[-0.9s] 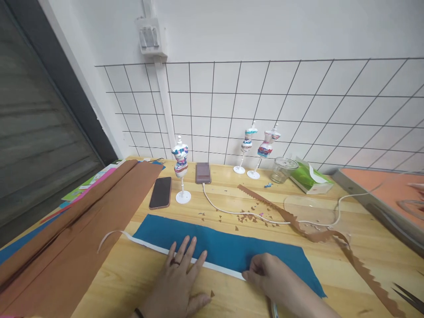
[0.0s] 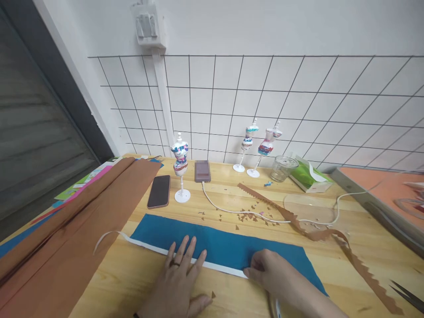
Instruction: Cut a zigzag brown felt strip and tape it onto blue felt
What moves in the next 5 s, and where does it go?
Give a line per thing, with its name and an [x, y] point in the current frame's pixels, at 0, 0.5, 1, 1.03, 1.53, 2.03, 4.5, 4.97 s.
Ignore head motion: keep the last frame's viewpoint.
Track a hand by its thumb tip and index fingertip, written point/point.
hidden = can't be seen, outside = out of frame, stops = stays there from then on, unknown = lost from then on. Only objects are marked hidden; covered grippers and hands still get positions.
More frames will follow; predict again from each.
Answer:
white double-sided tape strip: [209, 266] [209, 266] [209, 265] [208, 265] [199, 262] [191, 260] [203, 261] [204, 260]
white tape roll: [277, 308] [275, 308] [274, 306] [273, 306] [271, 302] [274, 306] hidden hidden
left hand: [205, 296]/[208, 253] [206, 296]/[209, 252] [207, 297]/[209, 252] [206, 295]/[208, 250] [164, 258]/[148, 232] [223, 296]/[229, 263] [256, 312]/[251, 270] [245, 288]/[250, 271]
right hand: [249, 269]/[260, 279] [251, 271]/[257, 282] [252, 272]/[258, 281] [252, 273]/[259, 281] [250, 271]/[253, 267] [249, 260]/[254, 269] [320, 296]/outside [313, 285]/[324, 302]

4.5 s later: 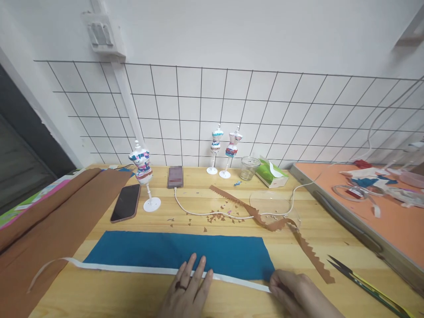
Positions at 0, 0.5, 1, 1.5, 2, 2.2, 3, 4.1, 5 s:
white tape roll: hidden hidden hidden hidden [288, 297] [285, 293] [282, 291] [293, 309] [302, 305]
left hand: [216, 313]/[213, 271] [207, 291]/[213, 272] [205, 287]/[212, 272] [204, 286]/[213, 271] [204, 287]/[213, 272] [204, 287]/[213, 271] [204, 288]/[212, 271] [247, 289]/[251, 273] outside/[265, 274]
right hand: [271, 283]/[279, 302] [265, 274]/[273, 288] [263, 266]/[269, 281] [270, 277]/[275, 292] [265, 273]/[272, 281] [268, 270]/[272, 278] [269, 270]/[271, 279] [269, 271]/[267, 263] [282, 277]/[267, 255]

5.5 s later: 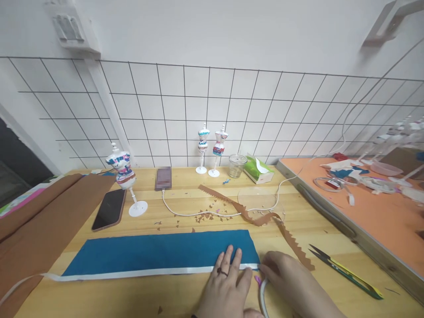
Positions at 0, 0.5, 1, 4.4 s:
left hand: outside/[251, 269] outside/[251, 269] outside/[251, 270] [91, 283]/[112, 271]
right hand: [264, 264]/[271, 277] [264, 260]/[271, 276] [264, 263]/[271, 271] [187, 282]/[186, 267]

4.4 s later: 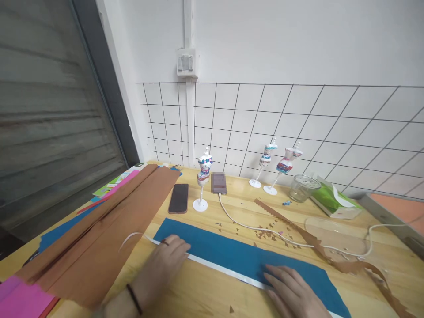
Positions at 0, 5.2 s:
blue felt strip: [242, 261] [224, 245]
white double-sided tape strip: [225, 270] [191, 258]
left hand: [183, 253]/[192, 250] [136, 229]/[150, 228]
right hand: [265, 293]/[259, 276] [199, 249]/[195, 249]

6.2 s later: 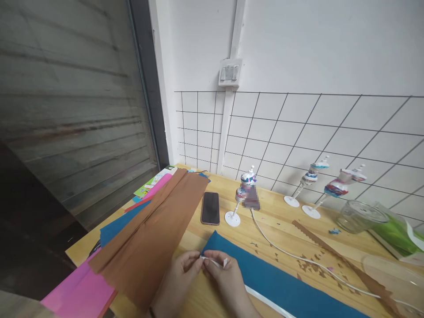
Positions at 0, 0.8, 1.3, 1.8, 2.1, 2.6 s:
white double-sided tape strip: [258, 297] [259, 297] [259, 297] [267, 303] stops
left hand: [203, 258]/[206, 257] [202, 255]/[202, 265] [199, 250]/[197, 260] [197, 246]/[192, 253] [191, 248]/[190, 252] [186, 266]/[194, 255]

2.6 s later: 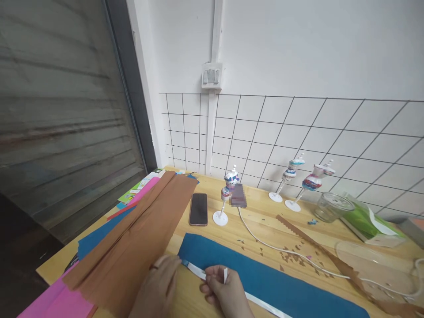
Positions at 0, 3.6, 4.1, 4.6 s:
white double-sided tape strip: [253, 299] outside stops
zigzag brown felt strip: [341, 267] hidden hidden outside
left hand: [172, 271]/[180, 259] outside unknown

